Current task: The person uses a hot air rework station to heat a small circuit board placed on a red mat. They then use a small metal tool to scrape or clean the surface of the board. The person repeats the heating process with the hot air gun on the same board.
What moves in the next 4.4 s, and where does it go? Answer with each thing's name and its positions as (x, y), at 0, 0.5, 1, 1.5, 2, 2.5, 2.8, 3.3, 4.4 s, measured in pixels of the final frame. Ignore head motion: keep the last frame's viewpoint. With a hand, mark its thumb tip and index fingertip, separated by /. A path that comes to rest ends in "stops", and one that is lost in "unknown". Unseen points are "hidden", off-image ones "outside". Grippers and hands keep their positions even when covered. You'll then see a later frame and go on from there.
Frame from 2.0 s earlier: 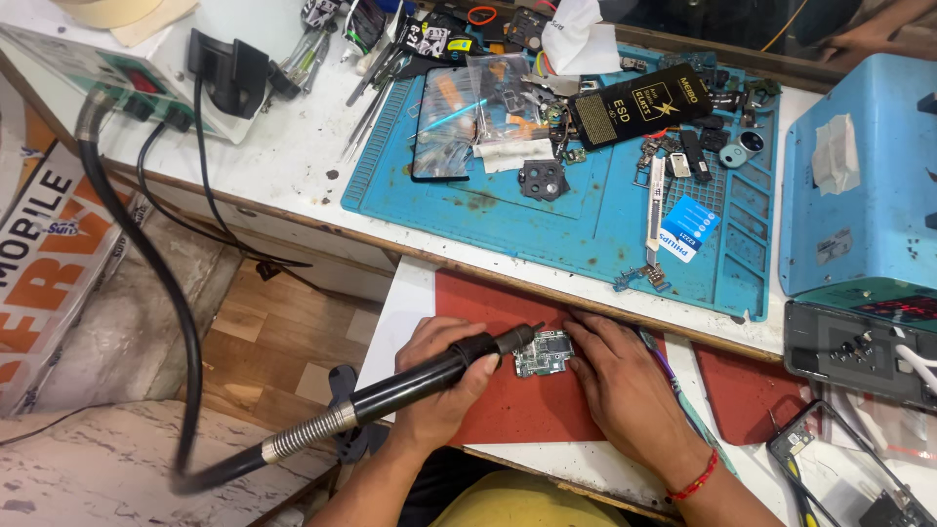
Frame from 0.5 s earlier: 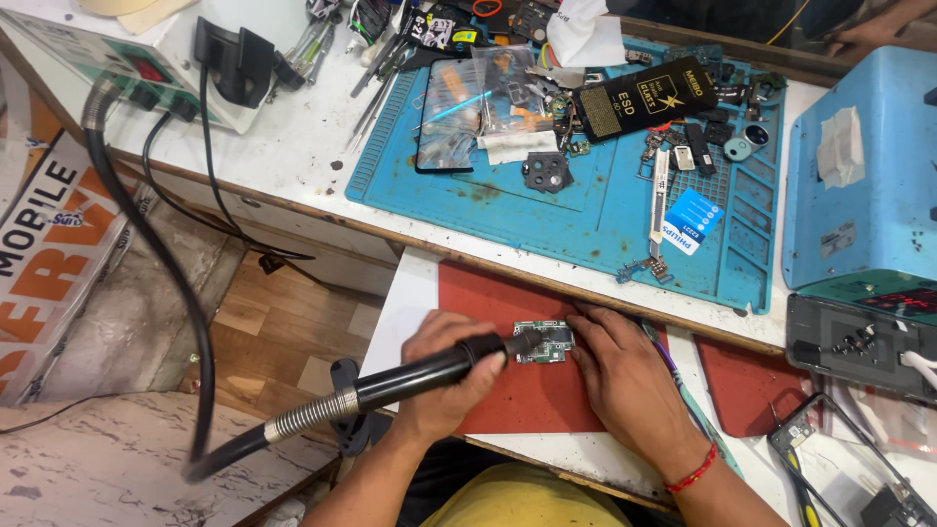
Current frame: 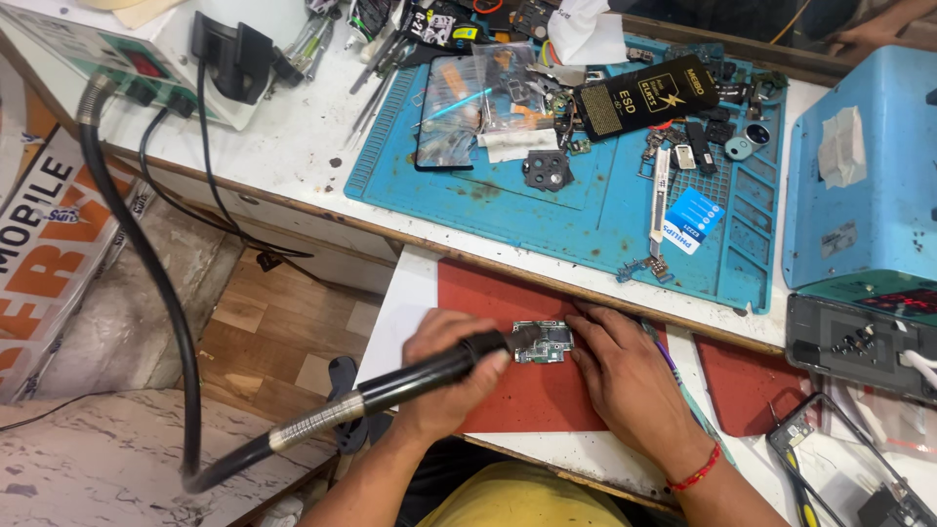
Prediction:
left hand: (507, 358)/(496, 341) (510, 369)/(498, 340) (517, 379)/(508, 353) (520, 375)/(511, 349) (510, 374)/(502, 348) (514, 374)/(504, 348) (504, 350)/(490, 329) (497, 353)/(486, 333) (498, 346)/(483, 324)

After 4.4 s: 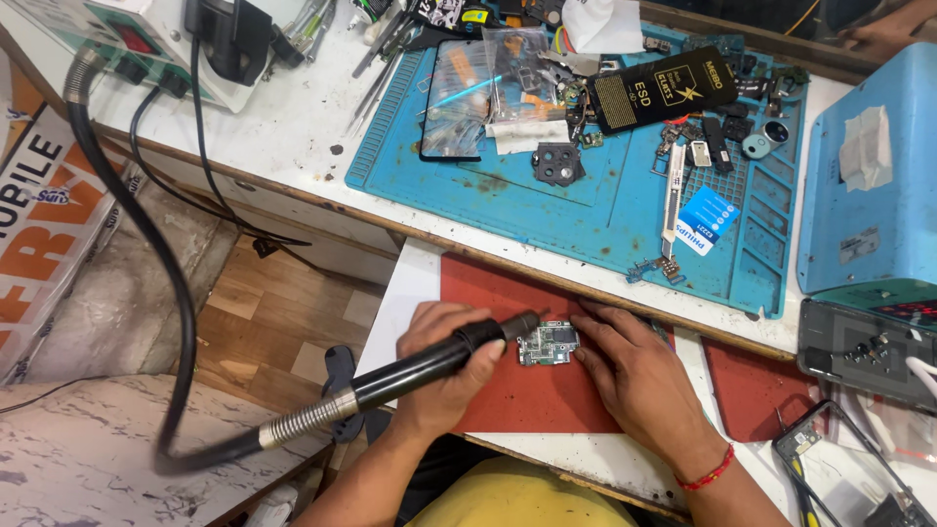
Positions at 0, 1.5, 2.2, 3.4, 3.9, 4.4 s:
left hand: (505, 348)/(488, 323) (512, 372)/(499, 339) (512, 359)/(497, 330) (511, 355)/(495, 333) (509, 357)/(496, 333) (521, 379)/(508, 345)

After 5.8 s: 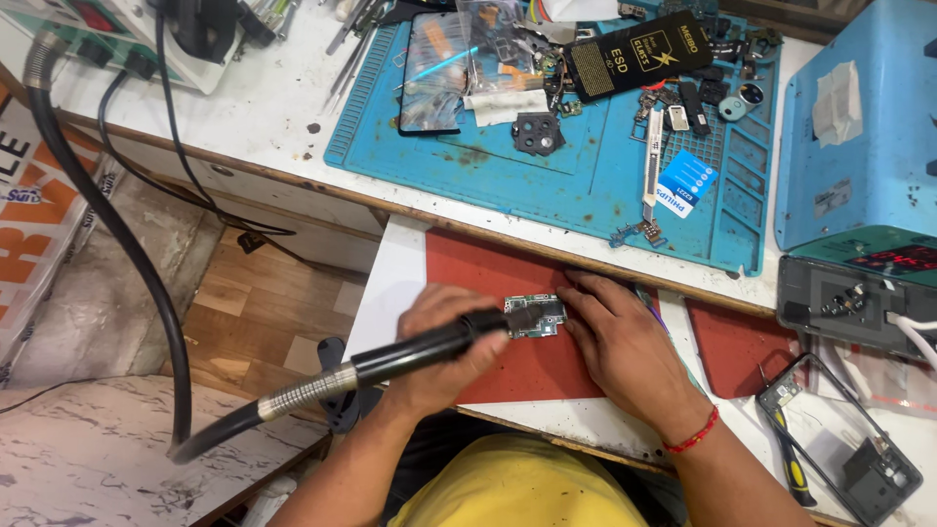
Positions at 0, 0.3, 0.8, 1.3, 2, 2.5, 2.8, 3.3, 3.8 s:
left hand: (507, 339)/(495, 313) (511, 347)/(498, 319) (508, 346)/(497, 318) (503, 335)/(488, 305) (503, 338)/(490, 311) (517, 355)/(502, 317) (510, 342)/(499, 315) (502, 338)/(486, 308) (490, 321)/(478, 303)

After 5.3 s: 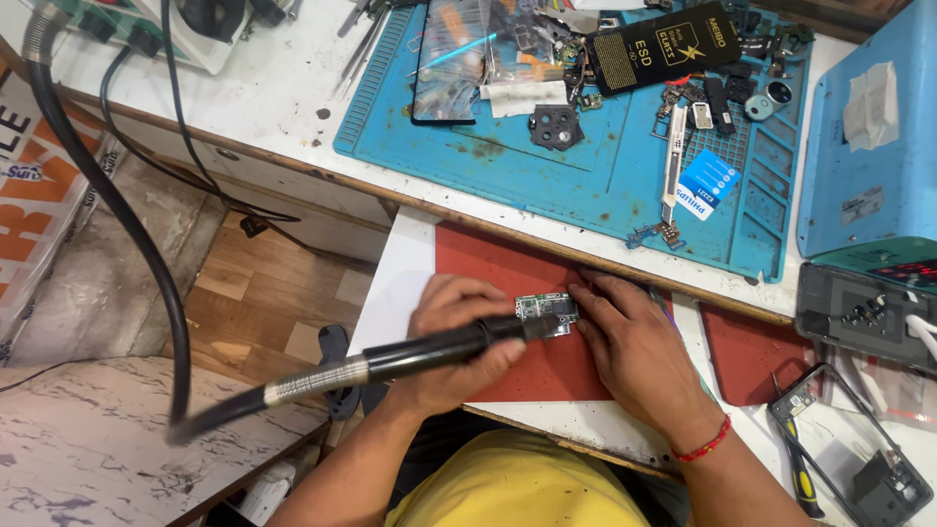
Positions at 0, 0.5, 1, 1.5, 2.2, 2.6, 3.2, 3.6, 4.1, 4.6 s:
black hot air gun handpiece: (425, 354) (432, 360) (418, 350) (425, 356) (412, 350) (418, 348) (367, 363) (389, 370) stops
left hand: (522, 349)/(510, 314) (525, 360)/(514, 327) (512, 345)/(503, 315) (521, 354)/(510, 323) (515, 340)/(505, 320) (513, 330)/(499, 300) (468, 340)/(457, 308) (486, 360)/(477, 323) (485, 347)/(472, 316) (486, 344)/(471, 315)
right hand: (581, 323)/(574, 284) (580, 323)/(573, 284) (581, 324)/(575, 287) (581, 324)/(575, 287) (579, 326)/(573, 289) (581, 325)/(575, 288) (556, 344)/(554, 288) (561, 339)/(558, 284) (564, 342)/(555, 292) (563, 340)/(563, 287)

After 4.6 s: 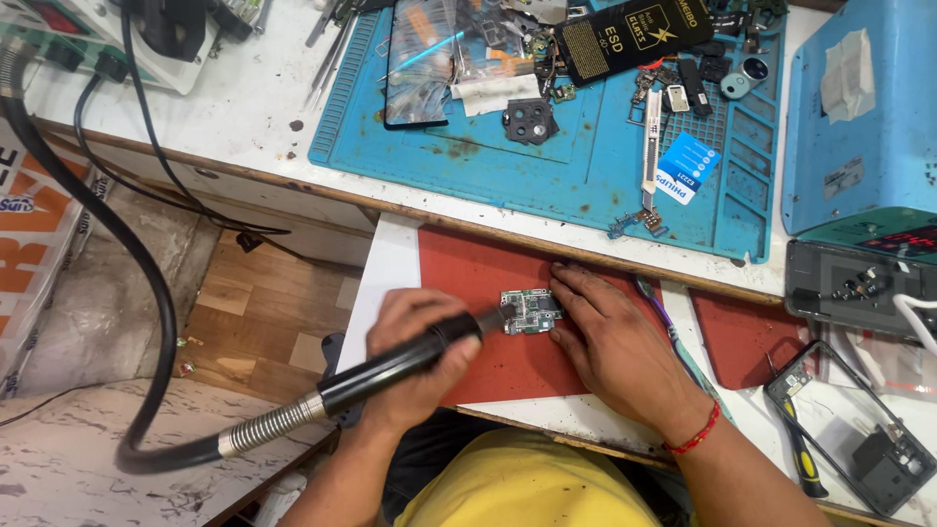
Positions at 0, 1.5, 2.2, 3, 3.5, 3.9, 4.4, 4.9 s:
black hot air gun handpiece: (381, 373) (405, 378) (382, 366) (380, 361) (383, 361) (398, 377) (378, 370) (374, 370)
left hand: (478, 345)/(462, 316) (502, 385)/(486, 316) (478, 344)/(465, 311) (477, 334)/(464, 304) (480, 330)/(467, 302) (492, 374)/(483, 329) (480, 344)/(465, 316) (472, 335)/(456, 311)

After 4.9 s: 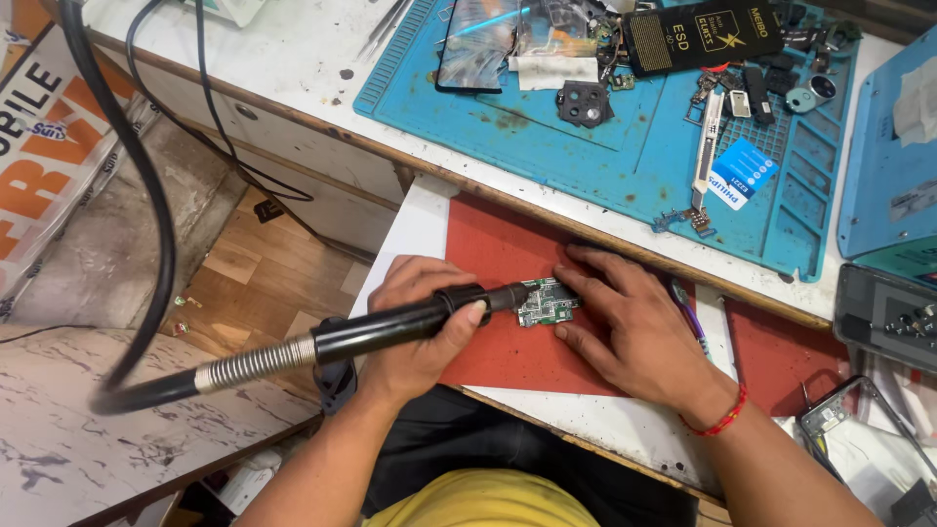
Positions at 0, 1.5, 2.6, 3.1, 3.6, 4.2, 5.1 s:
black hot air gun handpiece: (378, 331) (377, 328) (382, 327) (374, 326) (388, 323) (408, 331) (408, 334)
left hand: (485, 310)/(471, 286) (483, 326)/(477, 296) (490, 309)/(468, 262) (480, 301)/(462, 268) (496, 308)/(480, 270) (511, 335)/(496, 289) (512, 340)/(497, 290)
right hand: (563, 330)/(560, 268) (567, 317)/(559, 261) (569, 307)/(564, 263) stops

